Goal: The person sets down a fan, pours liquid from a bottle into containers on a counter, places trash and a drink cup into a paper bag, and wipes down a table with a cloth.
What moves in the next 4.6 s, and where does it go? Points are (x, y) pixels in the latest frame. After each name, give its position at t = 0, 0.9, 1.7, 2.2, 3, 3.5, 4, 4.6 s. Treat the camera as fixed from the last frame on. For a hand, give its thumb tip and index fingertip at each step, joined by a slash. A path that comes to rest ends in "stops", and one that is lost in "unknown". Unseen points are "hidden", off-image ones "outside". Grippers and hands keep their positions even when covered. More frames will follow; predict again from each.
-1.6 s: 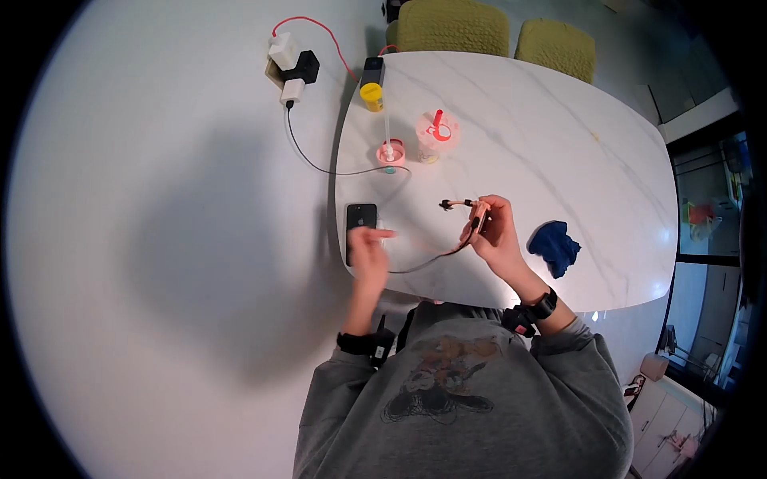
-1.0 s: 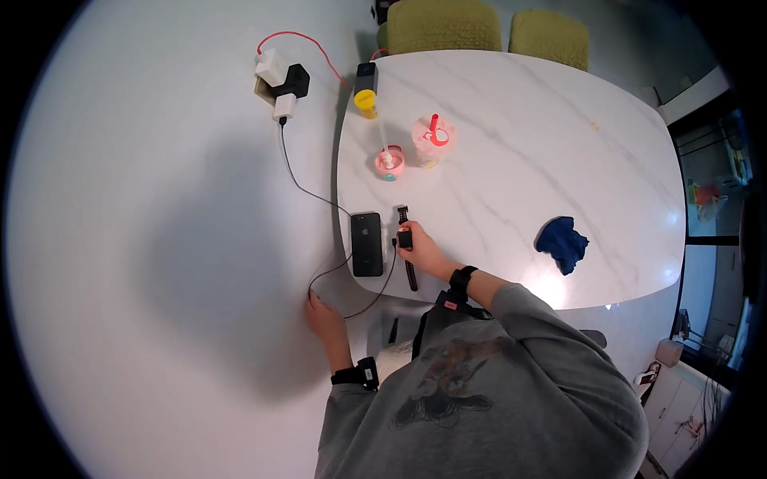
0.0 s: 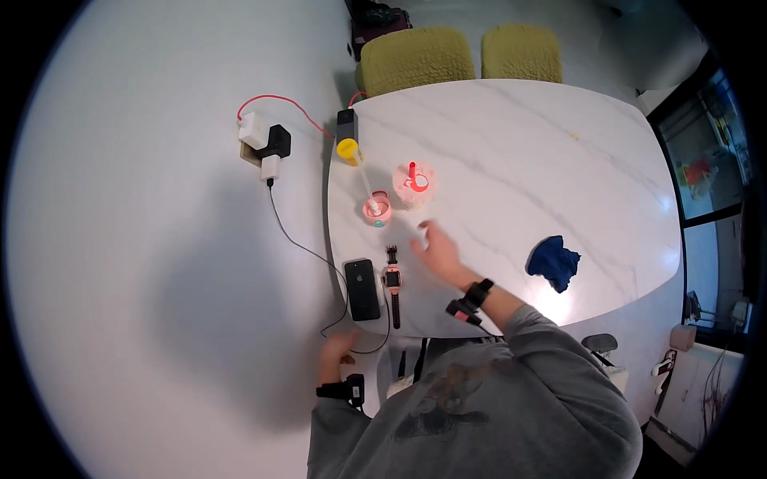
small pink gadget with white stalk: (378, 210) (370, 212) (352, 237) stops
plastic drink cup with red straw: (415, 184) (415, 184) (411, 184) (502, 250) (650, 308) (653, 358) (622, 454) outside
left hand: (359, 333)/(345, 343) (384, 221)/(359, 204) (396, 264)/(361, 244) (490, 287)/(474, 241) (637, 332)/(639, 304) (635, 365)/(648, 345) (617, 421)/(632, 417) outside
right hand: (414, 244)/(421, 228) (428, 234)/(430, 231) (403, 207)/(419, 167) (492, 279)/(494, 243) (650, 329)/(653, 305) (656, 368)/(669, 358) (619, 450)/(626, 461) outside

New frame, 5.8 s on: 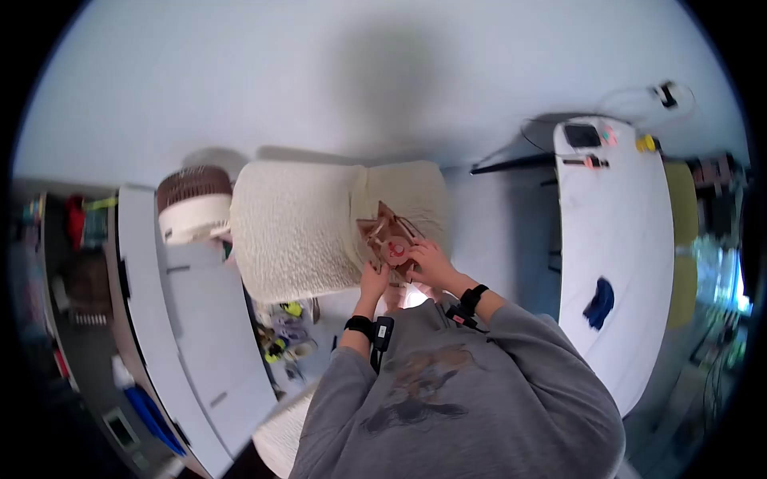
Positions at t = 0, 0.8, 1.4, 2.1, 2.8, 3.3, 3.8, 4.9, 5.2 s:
plastic drink cup with red straw: (395, 250) (458, 262) (513, 261) (516, 237) (521, 297) (515, 333) (510, 389) (499, 435) (504, 450)
red and brown paper bag: (391, 241) (427, 233) (446, 239) (445, 228) (468, 262) (468, 278) (466, 310) (444, 391) (452, 406)
dark blue cloth: (599, 304) (599, 304) (610, 290) (605, 206) (564, 386) (567, 357) (553, 435) (571, 431) (581, 427)
left hand: (386, 263)/(371, 259) (458, 264)/(458, 245) (512, 258)/(506, 240) (514, 240)/(505, 222) (520, 297)/(519, 281) (512, 334)/(520, 316) (511, 394)/(514, 376) (495, 444)/(493, 429) (504, 453)/(497, 447)
right hand: (411, 275)/(408, 255) (530, 317)/(540, 308) (605, 285)/(609, 277) (592, 205)/(603, 189) (565, 378)/(580, 380) (557, 362)/(575, 357) (545, 440)/(559, 436) (564, 443)/(570, 437) (576, 439)/(581, 434)

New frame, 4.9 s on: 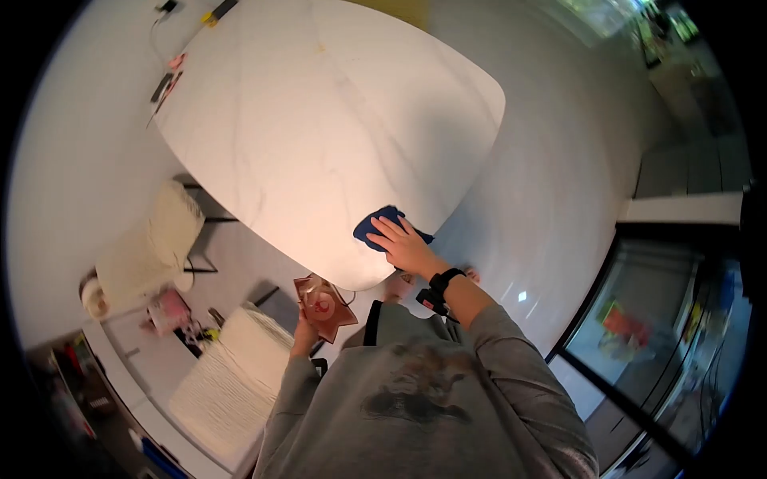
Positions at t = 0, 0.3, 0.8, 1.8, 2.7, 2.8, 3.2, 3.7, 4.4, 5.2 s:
plastic drink cup with red straw: (321, 307) (350, 321) (441, 291) (510, 194) (526, 90) (533, 81) (505, 58) (494, 34) (441, 20) (435, 18)
red and brown paper bag: (324, 307) (350, 317) (437, 285) (506, 192) (522, 94) (527, 86) (500, 59) (494, 39) (442, 23) (440, 20)
dark blue cloth: (386, 228) (407, 209) (464, 131) (474, 132) (488, 32) (459, 4) outside (282, 10) (273, 12) (317, 29)
left hand: (320, 319)/(302, 303) (351, 324)/(328, 321) (440, 293)/(417, 300) (522, 198)/(512, 214) (530, 91)/(529, 108) (536, 84)/(534, 98) (524, 63)/(516, 76) (527, 32)/(521, 47) outside/(481, 12) outside/(473, 13)
right hand: (391, 251)/(372, 235) (418, 229)/(396, 216) (474, 146)/(455, 133) (485, 124)/(483, 138) (483, 22)/(484, 29) outside/(451, 1) outside (279, 8)/(267, 14) (283, 8)/(265, 10) (328, 23)/(325, 32)

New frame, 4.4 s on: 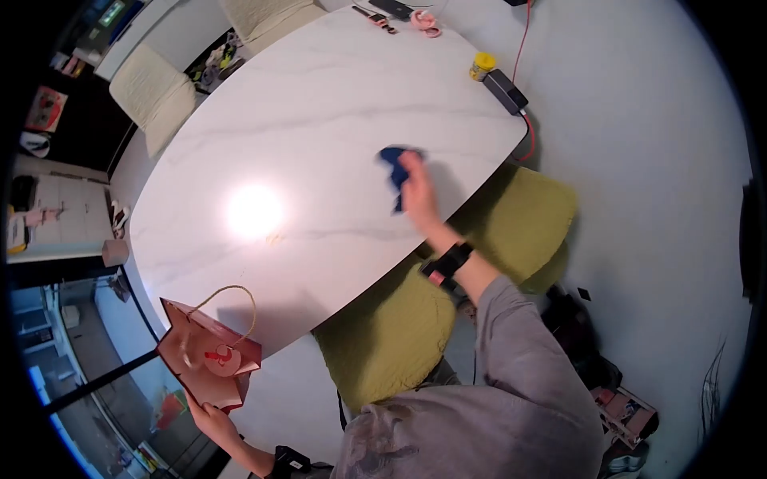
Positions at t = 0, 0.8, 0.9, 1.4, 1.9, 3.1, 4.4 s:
plastic drink cup with red straw: (222, 360) (221, 357) (220, 363) (237, 401) (249, 427) (290, 375) (271, 394)
red and brown paper bag: (209, 357) (205, 356) (204, 363) (220, 401) (237, 424) (275, 372) (260, 391)
dark blue cloth: (399, 171) (358, 227) (353, 248) (476, 291) (359, 286) (263, 368) (296, 280)
left hand: (202, 404)/(185, 387) (209, 399)/(191, 383) (209, 405)/(192, 390) (219, 436)/(206, 422) (239, 451)/(227, 439) (284, 384)/(271, 378) (261, 398)/(253, 394)
right hand: (410, 186)/(404, 158) (368, 244)/(345, 237) (368, 256)/(343, 252) (485, 300)/(476, 272) (364, 290)/(362, 264) (278, 371)/(260, 366) (305, 288)/(297, 278)

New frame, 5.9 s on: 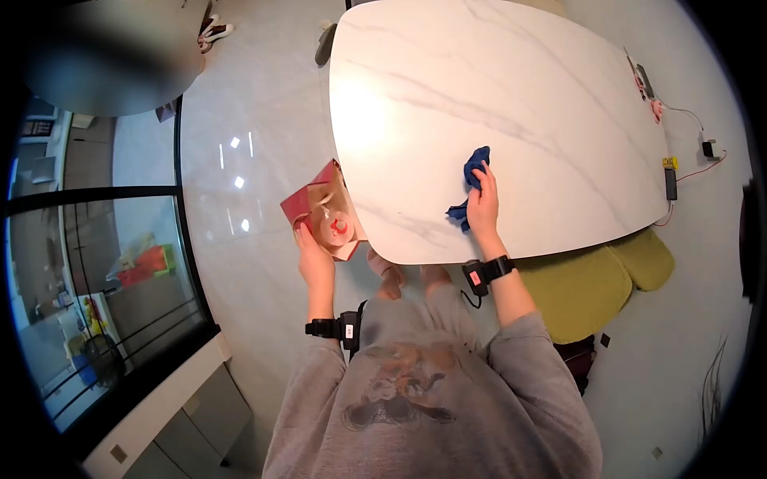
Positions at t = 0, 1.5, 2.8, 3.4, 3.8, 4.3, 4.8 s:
plastic drink cup with red straw: (338, 229) (335, 139) (301, 225) (346, 247) (350, 244) (352, 252) (353, 260)
red and brown paper bag: (325, 213) (339, 125) (295, 211) (339, 234) (342, 235) stops
dark blue cloth: (473, 180) (503, 86) (498, 116) (389, 187) (445, 162) (432, 207) (354, 248)
left hand: (314, 242)/(301, 224) (320, 156)/(307, 133) (277, 234)/(262, 222) (324, 252)/(313, 239) (331, 253)/(322, 239) (330, 259)/(322, 241) (336, 259)/(331, 244)
right hand: (470, 193)/(465, 176) (508, 94)/(507, 78) (495, 132)/(493, 112) (419, 188)/(396, 184) (455, 190)/(441, 172) (447, 222)/(438, 204) (373, 252)/(359, 242)

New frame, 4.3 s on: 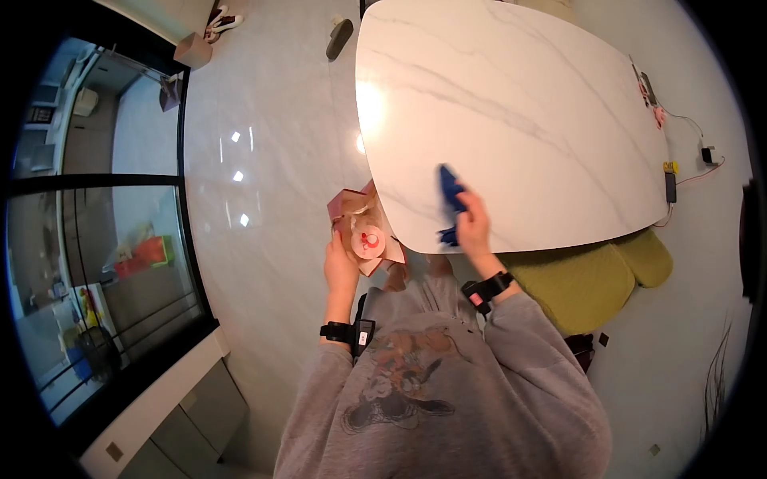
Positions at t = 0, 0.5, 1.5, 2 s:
plastic drink cup with red straw: (368, 242) (369, 251) (370, 267) (315, 275)
red and brown paper bag: (363, 229) (360, 230) (360, 254) (305, 270)
dark blue cloth: (452, 199) (374, 237) (427, 233) (353, 222)
left hand: (345, 248)/(337, 231) (351, 249)/(346, 234) (341, 271)/(334, 260) (298, 293)/(289, 285)
right hand: (466, 214)/(459, 196) (392, 242)/(379, 231) (438, 255)/(427, 244) (365, 222)/(351, 215)

